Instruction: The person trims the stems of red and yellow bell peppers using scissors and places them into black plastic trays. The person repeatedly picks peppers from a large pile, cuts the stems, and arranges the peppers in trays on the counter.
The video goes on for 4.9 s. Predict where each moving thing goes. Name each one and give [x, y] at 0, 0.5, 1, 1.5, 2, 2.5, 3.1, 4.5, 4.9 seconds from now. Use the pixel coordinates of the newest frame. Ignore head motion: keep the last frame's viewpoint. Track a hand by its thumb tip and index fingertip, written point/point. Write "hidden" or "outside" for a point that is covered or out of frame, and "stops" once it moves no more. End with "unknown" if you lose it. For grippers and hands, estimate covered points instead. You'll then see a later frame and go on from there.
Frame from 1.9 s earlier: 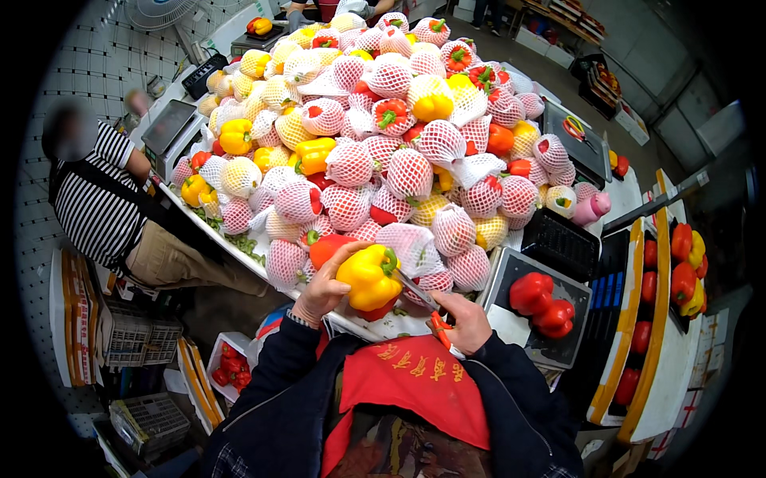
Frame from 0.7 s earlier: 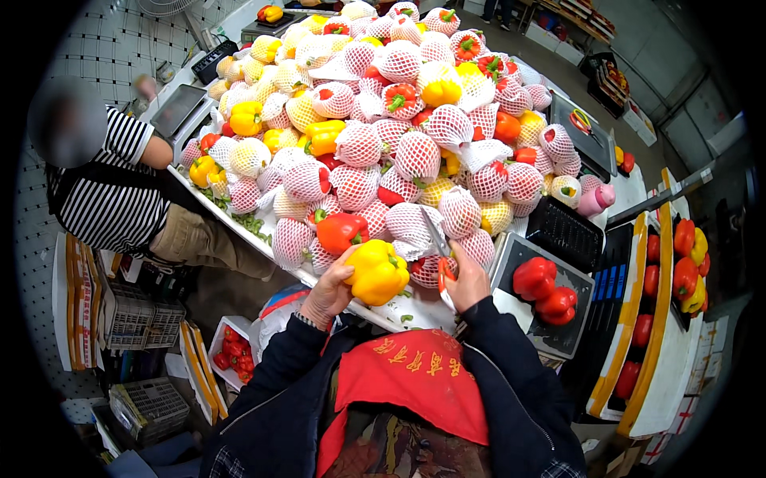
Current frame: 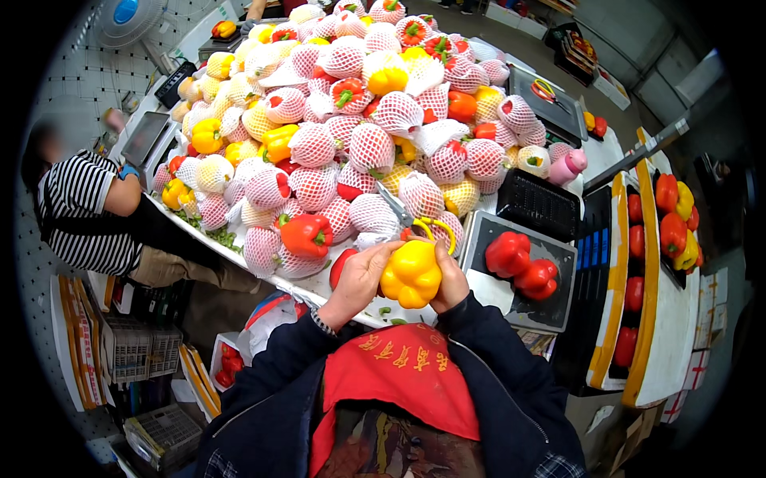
yellow bell pepper: [410, 274] [434, 276] [444, 285] [455, 278] [482, 294] [477, 294] [475, 296] [468, 293] [468, 294]
left hand: [386, 253]/[401, 250] [434, 295]/[424, 245] [444, 311]/[442, 251] [443, 294]/[448, 249] [469, 314]/[474, 257] [475, 309]/[471, 260] [468, 308]/[466, 260] [461, 273]/[470, 260] [458, 269]/[469, 261]
right hand: [440, 241]/[411, 238] [478, 256]/[448, 244] [477, 266]/[465, 255] [483, 292]/[480, 263] [486, 316]/[504, 270] [489, 313]/[496, 274] [485, 308]/[497, 277] [450, 324]/[486, 282] [448, 326]/[488, 282]

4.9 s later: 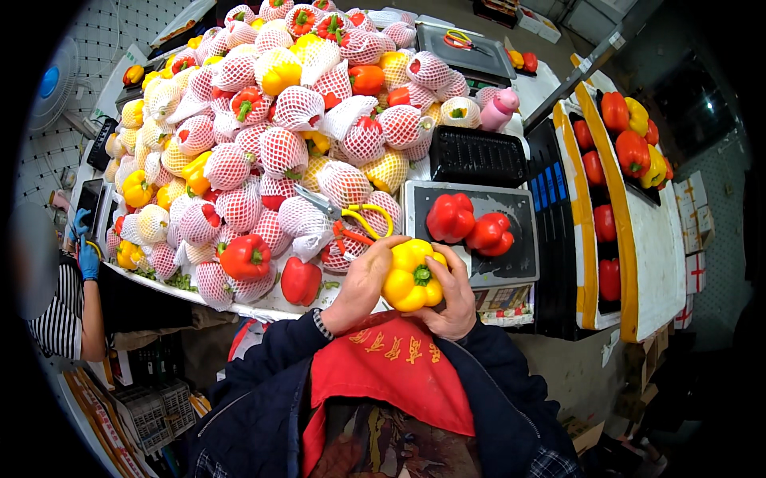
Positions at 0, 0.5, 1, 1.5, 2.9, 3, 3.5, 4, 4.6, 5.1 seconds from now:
yellow bell pepper: [413, 275] [415, 283] [414, 291] [417, 282] [409, 263] [401, 264] [393, 264] [400, 266] stops
left hand: [392, 253]/[406, 239] [394, 282]/[411, 241] [393, 293]/[409, 249] [406, 307]/[402, 244] [401, 288]/[397, 232] [397, 283]/[394, 231] [356, 243]/[396, 246] [361, 251]/[399, 256] [379, 272]/[395, 256] [381, 276]/[397, 260]
right hand: [403, 312]/[428, 258] [413, 321]/[431, 262] [415, 329]/[430, 259] [416, 320]/[439, 239] [401, 305]/[434, 231] [396, 305]/[426, 232] [392, 299]/[410, 227] [404, 284]/[413, 232] [400, 276]/[408, 236] [405, 270]/[404, 238]

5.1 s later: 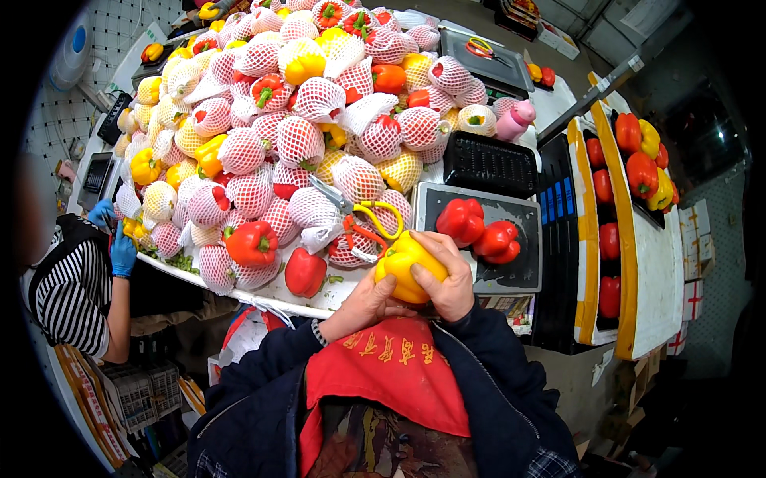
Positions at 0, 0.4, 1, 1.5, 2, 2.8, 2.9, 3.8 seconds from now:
yellow bell pepper: [409, 266] [401, 265] [384, 264] [380, 264] [365, 265] [308, 294] [296, 310] [321, 457]
left hand: [389, 273]/[405, 259] [387, 268]/[402, 263] [386, 265]/[367, 233] [383, 265]/[371, 236] [365, 270]/[355, 243] [308, 298]/[294, 274] [292, 314]/[281, 292] [326, 451]/[319, 456]
right hand: [414, 269]/[415, 237] [422, 250]/[410, 232] [408, 265]/[403, 235] [400, 273]/[398, 238] [386, 280]/[378, 241] [335, 302]/[313, 271] [325, 307]/[304, 287] [308, 328]/[301, 327]

